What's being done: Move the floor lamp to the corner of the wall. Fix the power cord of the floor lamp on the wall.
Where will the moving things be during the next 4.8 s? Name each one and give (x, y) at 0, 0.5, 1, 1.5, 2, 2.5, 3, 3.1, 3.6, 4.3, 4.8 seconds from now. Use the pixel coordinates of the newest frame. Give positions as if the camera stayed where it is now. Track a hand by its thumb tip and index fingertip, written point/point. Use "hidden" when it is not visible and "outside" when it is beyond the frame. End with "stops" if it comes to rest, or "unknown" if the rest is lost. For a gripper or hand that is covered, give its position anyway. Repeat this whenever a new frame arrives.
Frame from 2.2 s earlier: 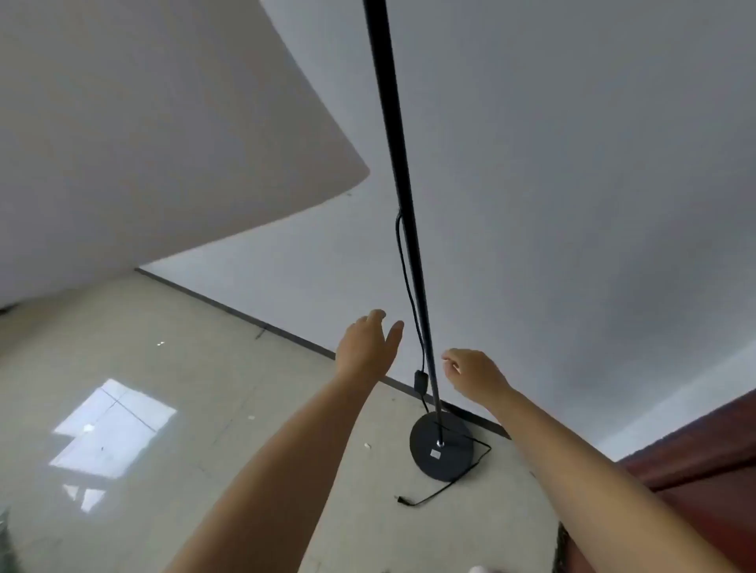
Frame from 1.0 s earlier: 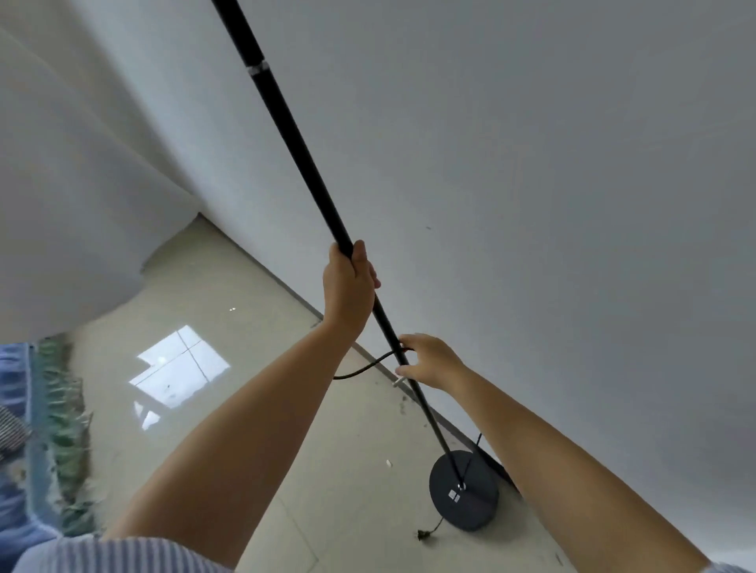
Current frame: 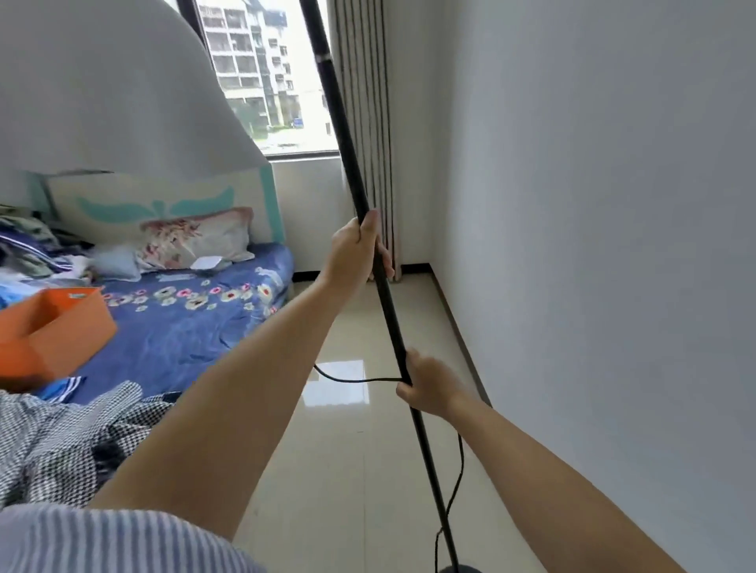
black floor lamp with white shade: (376, 260) (338, 181) (362, 154) (376, 150) (393, 153) (399, 157) stops
black power cord with switch and plug: (399, 380) (360, 249) (371, 204) (381, 187) (395, 182) (400, 181) (410, 183) (413, 185) (404, 188) (375, 194) (375, 197)
left hand: (371, 211)/(378, 239) (331, 149)/(336, 160) (359, 133)/(360, 140) (374, 134)/(374, 139) (392, 138)/(393, 142) (399, 144)/(400, 145) (405, 145)/(407, 149) (406, 147)/(407, 151) (386, 173)/(387, 174) (361, 176)/(365, 178) (380, 183)/(388, 181)
right hand: (402, 379)/(405, 361) (362, 246)/(363, 239) (372, 199)/(374, 191) (381, 183)/(384, 177) (395, 178)/(397, 177) (400, 179)/(401, 179) (408, 181)/(408, 182) (411, 182)/(411, 185) (399, 186)/(399, 187) (374, 189)/(378, 189) (372, 199)/(372, 198)

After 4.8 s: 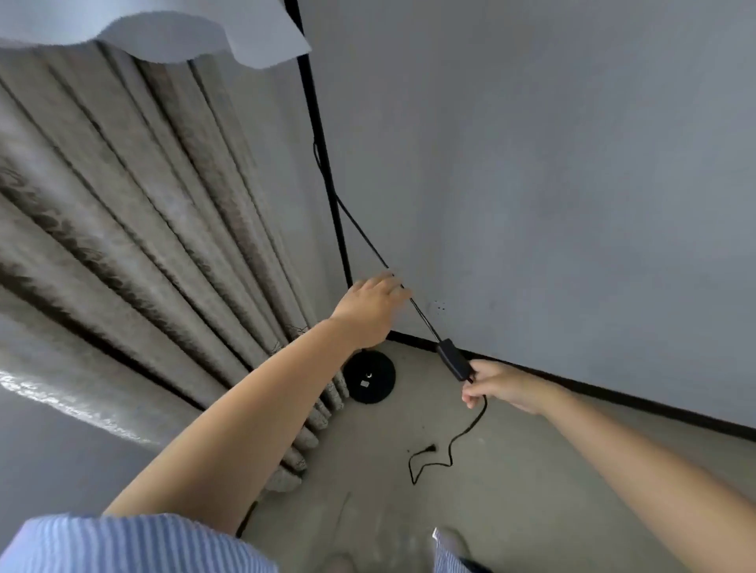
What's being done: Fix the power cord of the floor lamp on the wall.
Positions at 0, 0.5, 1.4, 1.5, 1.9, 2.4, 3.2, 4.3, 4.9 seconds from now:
black power cord with switch and plug: (470, 380) (462, 385) (417, 279) (413, 279) (402, 270) (394, 276) (401, 268) (412, 279) (419, 274)
left hand: (386, 313)/(409, 285) (417, 339)/(409, 339) (390, 277)/(389, 283) (385, 275)/(386, 280) (384, 271)/(380, 275) (378, 271)/(373, 271) (382, 280)/(383, 278) (440, 285)/(438, 284) (442, 268)/(446, 270)
right hand: (464, 396)/(455, 392) (498, 421)/(515, 440) (436, 273)/(433, 278) (429, 273)/(426, 278) (410, 267)/(410, 270) (409, 276)/(412, 279) (424, 273)/(421, 273) (459, 292)/(456, 296) (475, 271)/(476, 270)

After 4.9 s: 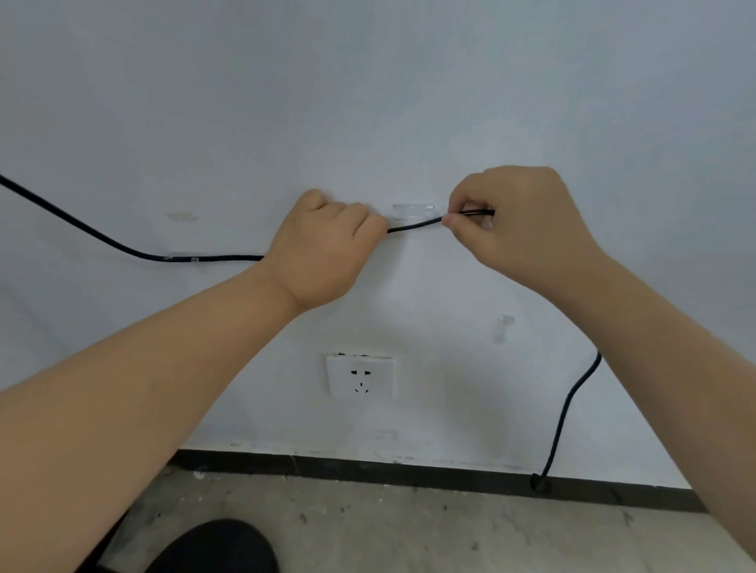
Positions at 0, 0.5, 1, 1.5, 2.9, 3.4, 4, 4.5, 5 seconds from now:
black power cord with switch and plug: (248, 258) (253, 278) (252, 269) (282, 268) (416, 235) (401, 223) (440, 233) (493, 290) (489, 385)
left hand: (334, 243)/(345, 241) (365, 241)/(353, 259) (399, 237)/(391, 242) (407, 239)/(394, 249) (490, 330)/(502, 345) (459, 343)/(476, 336) (344, 405)/(349, 361) (325, 440)/(337, 389) (357, 485)/(358, 492)
right hand: (442, 209)/(443, 213) (435, 198)/(434, 205) (472, 213)/(470, 217) (501, 262)/(495, 267) (554, 386)/(569, 415) (510, 399)/(500, 416) (456, 424)/(450, 451) (433, 460)/(429, 480) (406, 453)/(402, 473)

